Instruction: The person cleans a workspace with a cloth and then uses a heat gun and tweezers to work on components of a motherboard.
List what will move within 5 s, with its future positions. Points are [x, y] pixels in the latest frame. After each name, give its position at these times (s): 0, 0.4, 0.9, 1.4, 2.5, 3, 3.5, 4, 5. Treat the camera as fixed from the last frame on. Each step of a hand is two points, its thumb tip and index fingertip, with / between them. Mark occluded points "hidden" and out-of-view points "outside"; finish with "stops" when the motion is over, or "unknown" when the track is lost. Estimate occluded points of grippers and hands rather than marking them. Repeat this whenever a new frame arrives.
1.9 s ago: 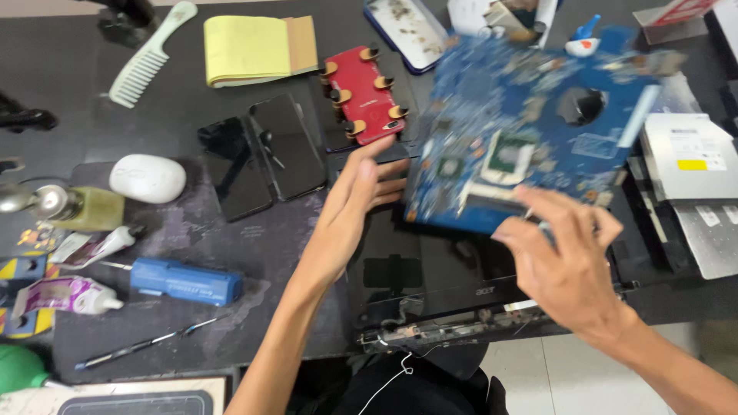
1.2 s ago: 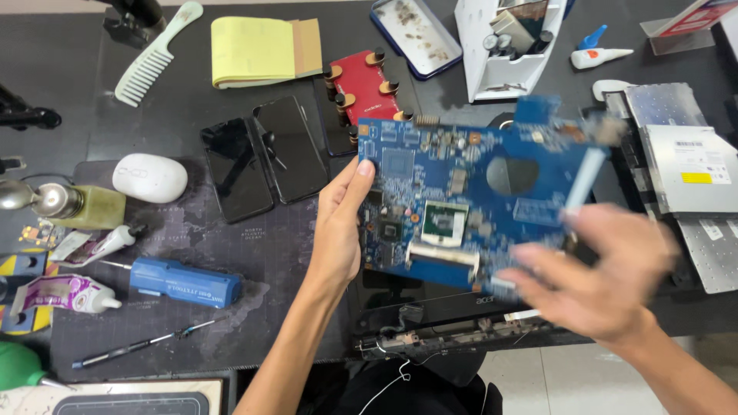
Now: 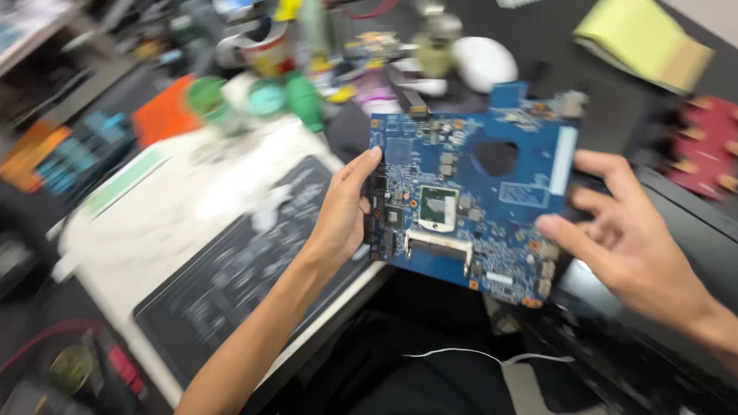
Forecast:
blue motherboard: [470, 202] [454, 191] [250, 307] outside outside [176, 400] [206, 391] [251, 365] [219, 386]
white cleaning cloth: [271, 210] [271, 210] [263, 230] [256, 249] [241, 252] [248, 207] [292, 199] [307, 204] [240, 245]
left hand: [376, 153]/[398, 157] [332, 208]/[357, 197] [233, 347]/[237, 317] outside outside outside outside [163, 408]/[183, 371] outside/[130, 404]
right hand: [550, 231]/[564, 171] [483, 190]/[482, 125] [254, 331]/[228, 318] [278, 248]/[258, 247] [259, 236]/[227, 246] [258, 199]/[240, 204] [306, 188]/[286, 193] [322, 195]/[302, 197] [255, 242]/[235, 240]

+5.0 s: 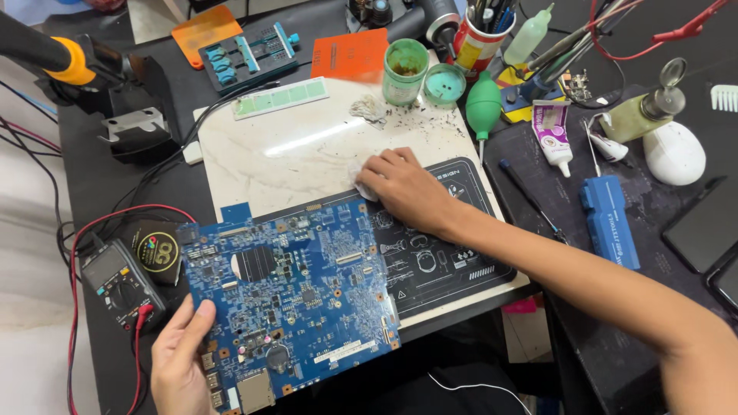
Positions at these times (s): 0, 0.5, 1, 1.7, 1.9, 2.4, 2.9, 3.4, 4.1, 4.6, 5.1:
blue motherboard: [294, 300] [301, 299] [317, 298] [333, 298] [343, 290] [372, 246] [373, 245] [366, 255] [375, 253] stops
white cleaning cloth: [364, 187] [405, 138] [442, 129] [458, 134] [440, 115] [421, 109] [431, 115] stops
left hand: [207, 303]/[221, 275] [212, 301]/[231, 280] [233, 298]/[253, 276] [253, 289]/[276, 268] [268, 279]/[289, 259] [305, 243]/[323, 228] [290, 247]/[294, 234] [299, 247]/[282, 230] [280, 176]/[288, 151] [285, 185]/[294, 164] [290, 188]/[305, 154]
right hand: [375, 190]/[360, 180] [404, 141]/[398, 133] [454, 132]/[443, 133] [465, 144]/[460, 139] [446, 125]/[441, 123] [433, 135]/[419, 124] [426, 176]/[417, 160] [436, 194]/[422, 170] [433, 121]/[442, 105] [353, 199]/[363, 193] [472, 56]/[481, 42]

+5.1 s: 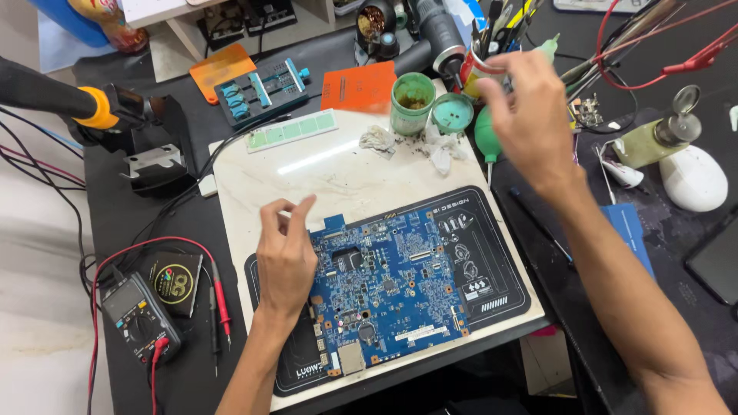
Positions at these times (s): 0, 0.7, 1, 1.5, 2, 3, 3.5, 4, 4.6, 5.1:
green flux jar: [412, 104] [412, 104] [412, 104] [412, 104] [412, 104] [362, 146] [317, 209] [316, 210] [329, 222] [336, 222]
metal tweezers: hidden hidden hidden hidden [531, 61] [479, 130] [455, 162] [534, 57] [405, 200] [395, 207]
left hand: [300, 220]/[314, 188] [328, 207]/[334, 188] [333, 202]/[339, 186] [323, 217]/[327, 200] [350, 204]/[350, 193] [381, 170]/[351, 121] [334, 234]/[300, 184] [332, 237]/[300, 190] [341, 243]/[308, 195] [347, 249]/[317, 195]
right hand: [481, 87]/[490, 73] [508, 58]/[499, 31] [508, 56]/[496, 33] [561, 30]/[557, 24] [535, 44]/[537, 30] [487, 125]/[471, 115] [443, 186]/[423, 173] [588, 87]/[567, 89] [402, 215]/[399, 190] [396, 218]/[392, 196]

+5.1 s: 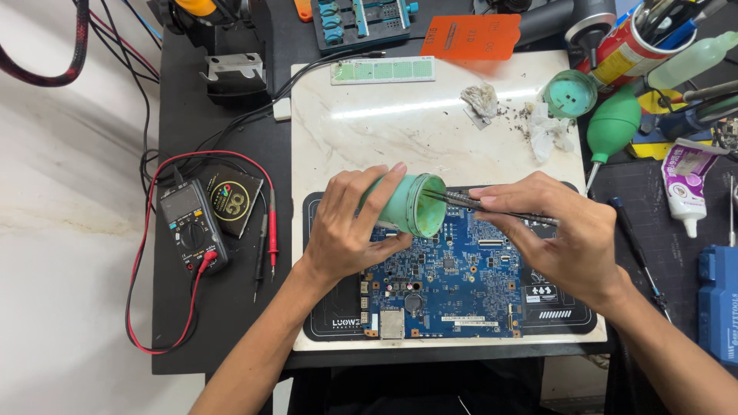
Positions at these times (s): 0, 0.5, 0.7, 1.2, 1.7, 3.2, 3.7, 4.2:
green flux jar: [408, 203] [409, 203] [411, 204] [411, 203] [393, 195] [425, 95] stops
metal tweezers: [487, 207] [487, 205] [487, 204] [490, 197] [684, 120] [541, 181] [534, 188] [510, 174]
left hand: [411, 233]/[400, 172] [413, 233]/[401, 173] [414, 232]/[402, 174] [413, 231]/[401, 173] [396, 222]/[381, 165] [233, 17]/[193, 13] unknown
right hand: [483, 219]/[489, 195] [482, 216]/[486, 198] [481, 215]/[488, 194] [491, 211]/[495, 191] [722, 134]/outside [547, 188]/[553, 180] [537, 194]/[545, 189] [517, 182]/[519, 170]

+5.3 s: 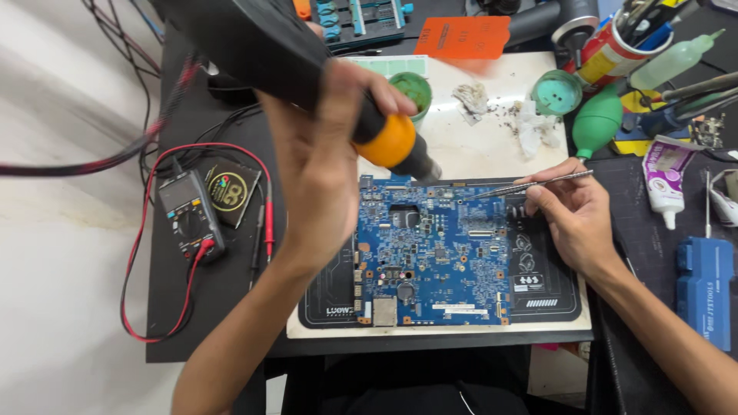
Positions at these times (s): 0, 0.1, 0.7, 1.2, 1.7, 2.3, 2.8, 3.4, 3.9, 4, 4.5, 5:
black and orange heat gun: [283, 63] [336, 83] [379, 68] [369, 59] [374, 78] [383, 81] [381, 80] [384, 81] [387, 82] stops
left hand: [339, 90]/[323, 52] [401, 90]/[392, 75] [430, 72]/[424, 87] [422, 66]/[415, 69] [426, 83]/[421, 94] [436, 91]/[430, 101] [433, 89]/[432, 107] [442, 90]/[437, 108] [442, 92]/[436, 107] [442, 93]/[435, 106] [442, 92]/[437, 112] [445, 94]/[440, 106]
right hand: [530, 191]/[537, 180] [533, 193]/[539, 183] [525, 194]/[530, 184] [530, 194]/[538, 184] [522, 202]/[528, 193] stops

